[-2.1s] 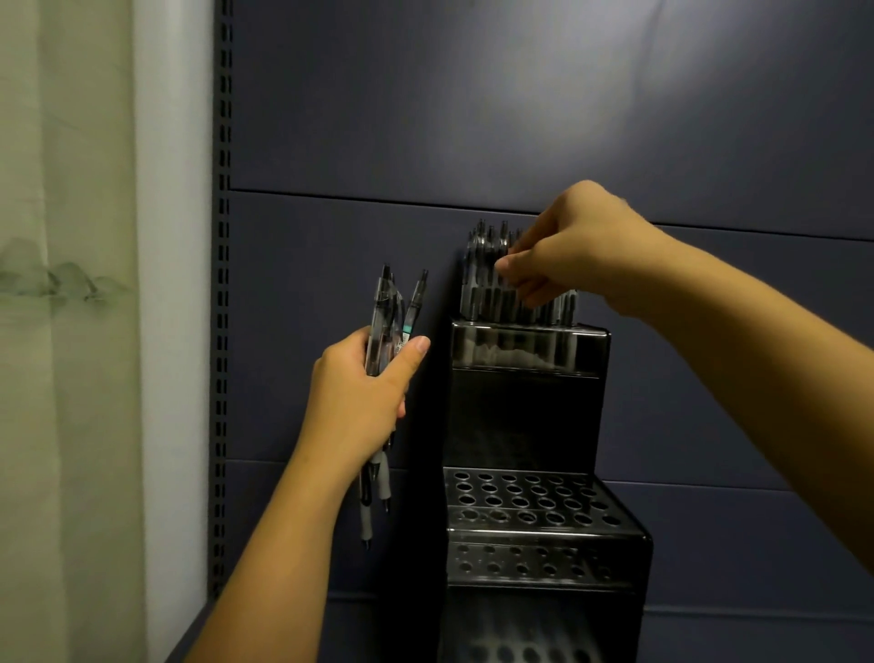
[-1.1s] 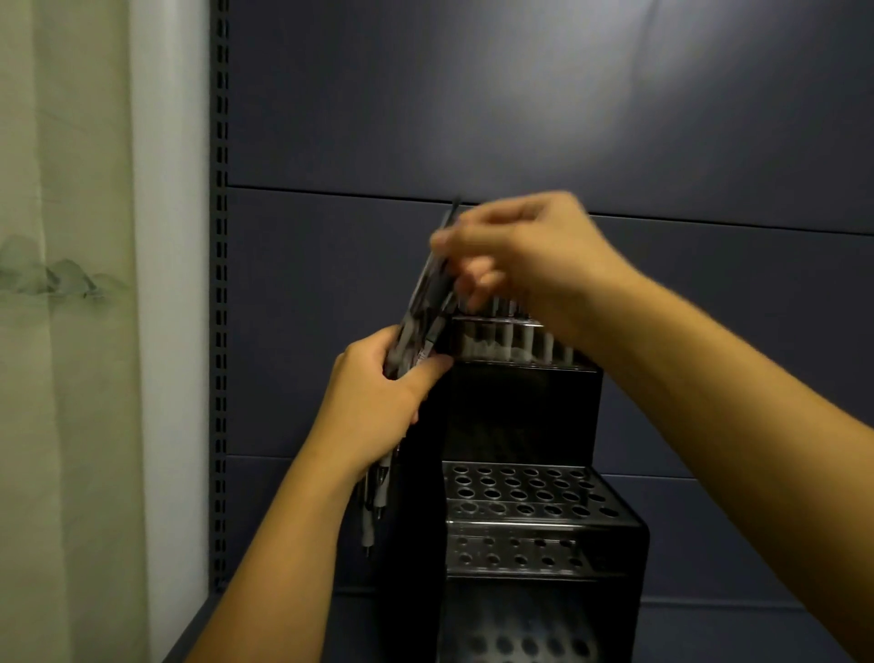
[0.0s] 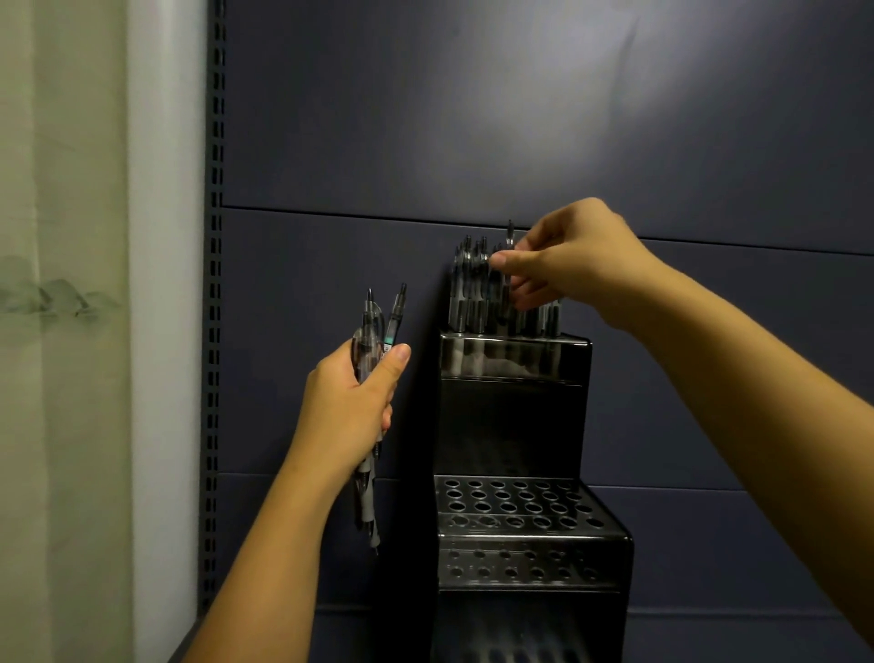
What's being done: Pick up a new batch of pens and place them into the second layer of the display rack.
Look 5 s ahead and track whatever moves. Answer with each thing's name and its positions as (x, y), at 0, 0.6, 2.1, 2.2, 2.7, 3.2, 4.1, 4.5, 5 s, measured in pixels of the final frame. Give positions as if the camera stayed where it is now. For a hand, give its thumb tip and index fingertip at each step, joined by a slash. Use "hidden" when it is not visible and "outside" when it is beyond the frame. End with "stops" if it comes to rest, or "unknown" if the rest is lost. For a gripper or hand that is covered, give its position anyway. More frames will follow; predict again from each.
bunch of gel pens: (369, 410) (379, 406) (375, 423) (375, 423) (366, 431) (381, 363) (382, 274) (342, 374) (344, 380)
gel pen with grey grip and teal label: (386, 353) (404, 349) (528, 283) (527, 287) (527, 307) hidden hidden hidden hidden
gel pen with grey grip: hidden hidden hidden hidden hidden hidden (534, 510) (576, 394) (599, 241)
left hand: (401, 342)/(388, 376) (426, 346)/(415, 365) (424, 362)/(420, 385) (424, 362)/(420, 387) (412, 353)/(410, 383) (425, 251)/(424, 286) (424, 150)/(439, 203) (382, 280)/(390, 315) (387, 313)/(390, 342)
right hand: (489, 264)/(512, 274) (437, 315)/(428, 295) (509, 259)/(533, 267) (506, 265)/(533, 273) (508, 282)/(536, 300) (479, 415)/(480, 396) (549, 569)/(521, 519) (562, 377)/(569, 355) (597, 213)/(604, 221)

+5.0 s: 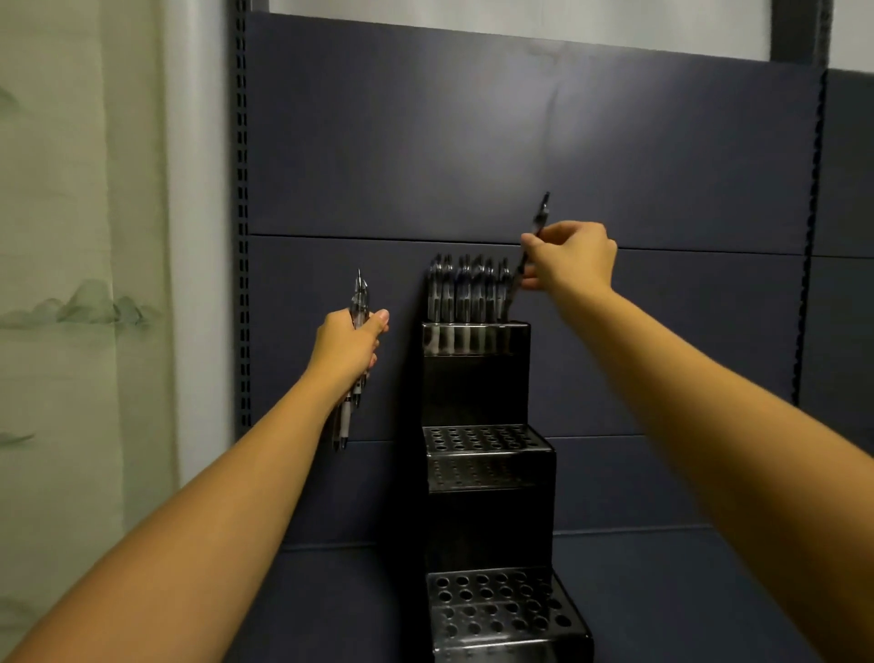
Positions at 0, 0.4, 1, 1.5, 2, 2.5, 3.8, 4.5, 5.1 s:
bunch of gel pens: (352, 362) (364, 373) (379, 374) (413, 385) (439, 395) (420, 389) (399, 403) (396, 404) (408, 386)
gel pen with grey grip: (527, 254) (499, 283) (502, 304) (507, 301) (507, 301) (507, 301) (507, 301) hidden hidden
gel pen with grey grip: hidden hidden hidden hidden (466, 370) (466, 352) (522, 270) (512, 300) (506, 302)
left hand: (381, 311)/(384, 333) (391, 327)/(395, 346) (407, 326)/(412, 344) (463, 374)/(450, 390) (489, 406)/(483, 408) (477, 395)/(446, 404) (460, 370)/(429, 392) stops
right hand: (525, 236)/(530, 240) (493, 278)/(504, 289) (497, 304)/(513, 316) (464, 346)/(463, 335) (473, 372)/(468, 368) (483, 342)/(468, 340) (519, 243)/(526, 251) (504, 283)/(516, 295) (462, 348)/(464, 352)

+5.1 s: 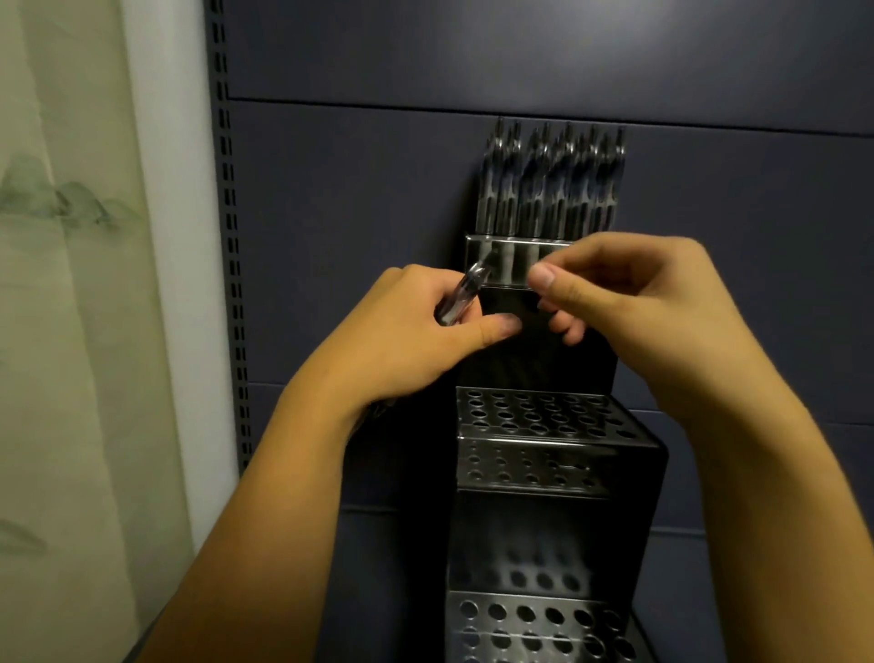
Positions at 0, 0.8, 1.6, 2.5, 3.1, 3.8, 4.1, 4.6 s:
bunch of gel pens: (437, 328) (441, 310) (362, 377) (360, 379) (403, 362) (430, 318) (418, 319) (304, 411)
gel pen with grey grip: hidden (517, 274) (517, 314) (479, 346) (478, 354) stops
gel pen with grey grip: hidden hidden hidden hidden (443, 323) (447, 305) (484, 286) (561, 280)
left hand: (519, 318)/(464, 338) (515, 325)/(452, 336) (436, 297)/(403, 320) (445, 302)/(405, 324) (496, 346)/(485, 351) (483, 320)/(463, 335) (474, 327)/(440, 343) (425, 309)/(387, 330)
right hand: (532, 271)/(532, 279) (570, 245)/(557, 244) (534, 261)/(535, 256) (464, 340)/(492, 350) (458, 306)/(464, 299) (479, 281)/(485, 274) (519, 264)/(523, 251) (598, 233)/(588, 217)

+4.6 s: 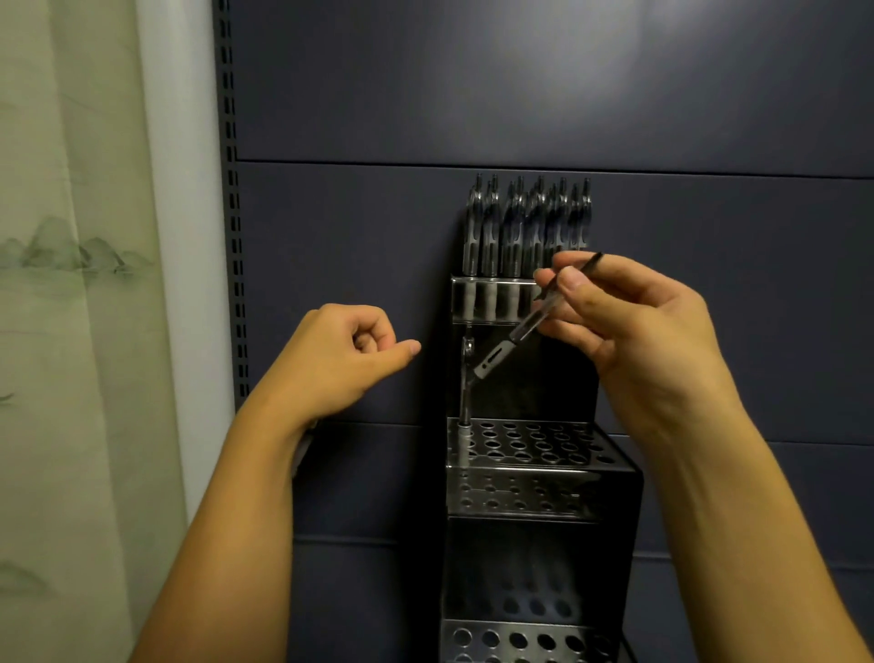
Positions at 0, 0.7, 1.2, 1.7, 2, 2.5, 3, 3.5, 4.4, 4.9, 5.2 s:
bunch of gel pens: (303, 444) (317, 443) (319, 447) (324, 453) (325, 452) (375, 418) (389, 386) hidden hidden hidden hidden
gel pen with grey grip: (535, 317) (503, 365) (499, 372) (486, 379) (489, 381) hidden hidden hidden (488, 388) stops
gel pen with grey grip and teal label: hidden hidden hidden hidden hidden hidden (391, 423) (469, 401) (519, 363) (514, 383) (512, 392)
gel pen with grey grip: hidden hidden hidden hidden hidden hidden hidden (323, 378) (358, 400) (357, 398) (349, 386)
left hand: (416, 345)/(380, 365) (426, 349)/(393, 369) (430, 350)/(395, 369) (435, 353)/(400, 371) (438, 351)/(403, 371) (464, 314)/(430, 340) (431, 254)/(408, 299) (342, 260)/(321, 296) (399, 303)/(380, 328) (397, 301)/(378, 327) (397, 275)/(378, 301)
right hand: (565, 276)/(557, 262) (496, 320)/(518, 326) (482, 339)/(514, 356) (470, 355)/(499, 366) (468, 378)/(500, 387) (452, 375)/(466, 380) (383, 404)/(397, 407) (475, 415)/(460, 402) (517, 333)/(531, 357) (501, 383)/(530, 394) (479, 343)/(497, 357)

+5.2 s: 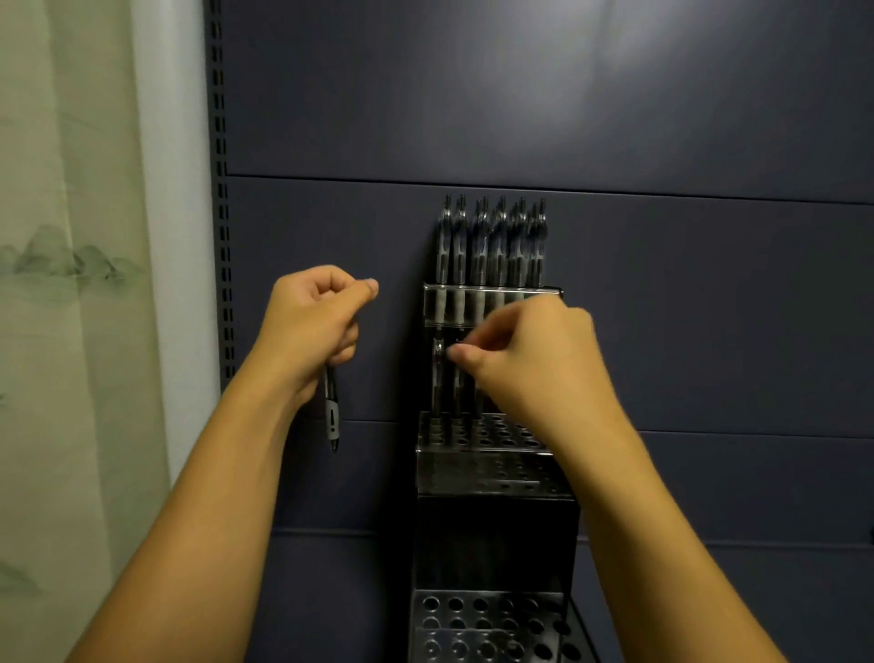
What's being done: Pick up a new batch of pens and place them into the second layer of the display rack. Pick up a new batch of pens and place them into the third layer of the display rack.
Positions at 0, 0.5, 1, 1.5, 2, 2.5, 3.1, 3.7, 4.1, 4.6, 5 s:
gel pen with grey grip: (330, 383) (353, 381) (461, 364) (510, 353) (503, 377) (499, 391) stops
left hand: (374, 283)/(356, 306) (395, 254)/(373, 273) (377, 286)/(364, 310) (382, 452)/(359, 464) (372, 468)/(355, 482) (368, 488)/(342, 509) (402, 641)/(362, 661) (750, 644)/(698, 654) outside outside outside
right hand: (445, 343)/(461, 355) (342, 356)/(345, 363) (450, 349)/(461, 350) (512, 335)/(518, 349) (498, 385)/(519, 387) (532, 398)/(572, 420) (670, 612)/(709, 624) outside outside outside outside

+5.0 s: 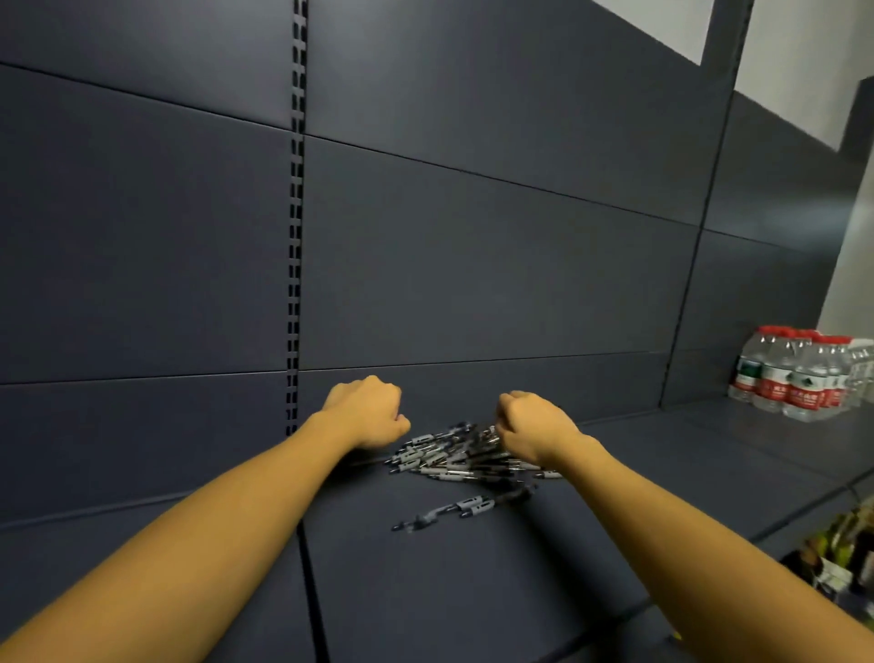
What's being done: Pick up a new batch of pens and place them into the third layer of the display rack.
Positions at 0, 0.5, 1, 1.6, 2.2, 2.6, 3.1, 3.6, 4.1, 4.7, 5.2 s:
bunch of gel pens: hidden (447, 454) (468, 465) (462, 462) (441, 424) (383, 460) (179, 571) outside hidden hidden hidden
left hand: (398, 416)/(383, 419) (454, 435)/(441, 425) (468, 486)/(460, 446) (466, 481)/(450, 465) (446, 427)/(433, 421) (387, 465)/(378, 462) (198, 570)/(165, 572) outside unknown
right hand: (498, 418)/(506, 420) (536, 405)/(540, 405) (536, 413)/(540, 414) (542, 413)/(543, 414) (542, 405)/(544, 409) (491, 417)/(495, 421) (384, 468)/(392, 473) (134, 588)/(153, 599) outside outside outside

